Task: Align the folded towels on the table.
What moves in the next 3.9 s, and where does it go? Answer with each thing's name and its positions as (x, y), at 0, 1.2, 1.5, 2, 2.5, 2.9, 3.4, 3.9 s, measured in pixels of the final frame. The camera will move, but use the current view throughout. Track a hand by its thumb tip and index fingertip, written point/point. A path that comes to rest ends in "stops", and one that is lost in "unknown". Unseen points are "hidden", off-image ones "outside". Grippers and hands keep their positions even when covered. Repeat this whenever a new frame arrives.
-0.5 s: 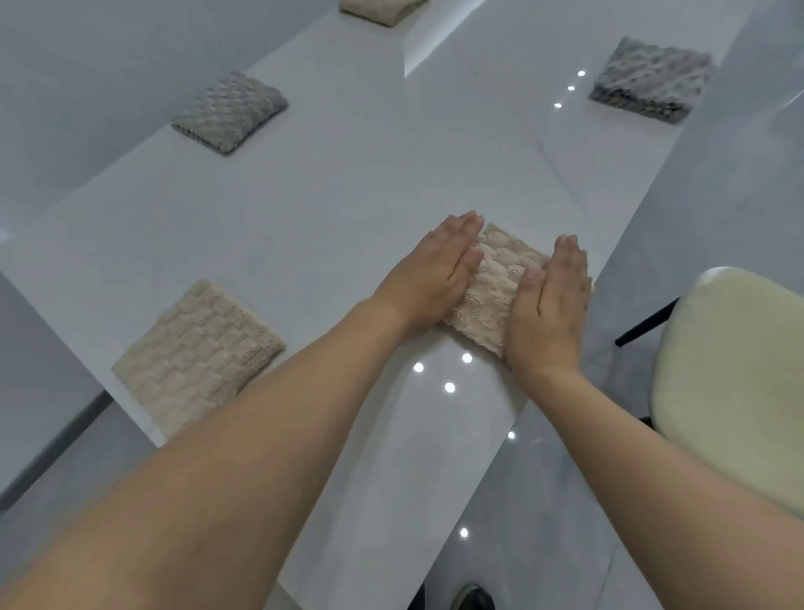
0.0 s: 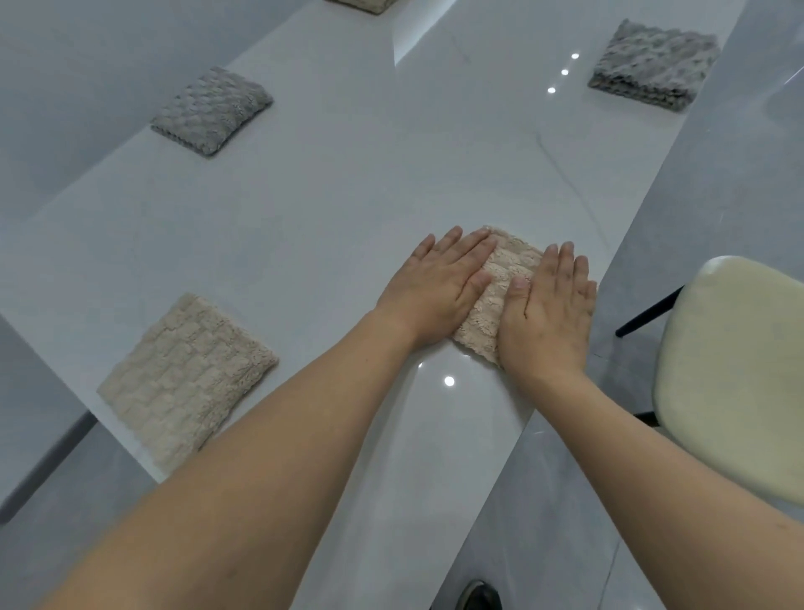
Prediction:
folded pinkish-beige towel: (502, 297) (503, 302) (523, 306) stops
folded gray textured towel: (655, 64) (655, 64) (655, 64) (655, 64) (655, 64) (653, 73) (647, 87) (662, 54)
left hand: (484, 270)/(490, 232) (498, 298)/(442, 284) (481, 286)/(427, 263) (575, 151)/(551, 127) (622, 88)/(589, 77) (624, 29)/(611, 15) (643, 39)/(635, 24) (669, 15)/(622, 16)
right hand: (525, 279)/(560, 245) (518, 262)/(479, 233) (570, 236)/(548, 200) (670, 140)/(681, 103) (715, 95)/(727, 67) (721, 39)/(735, 23) (696, 48)/(709, 29) outside

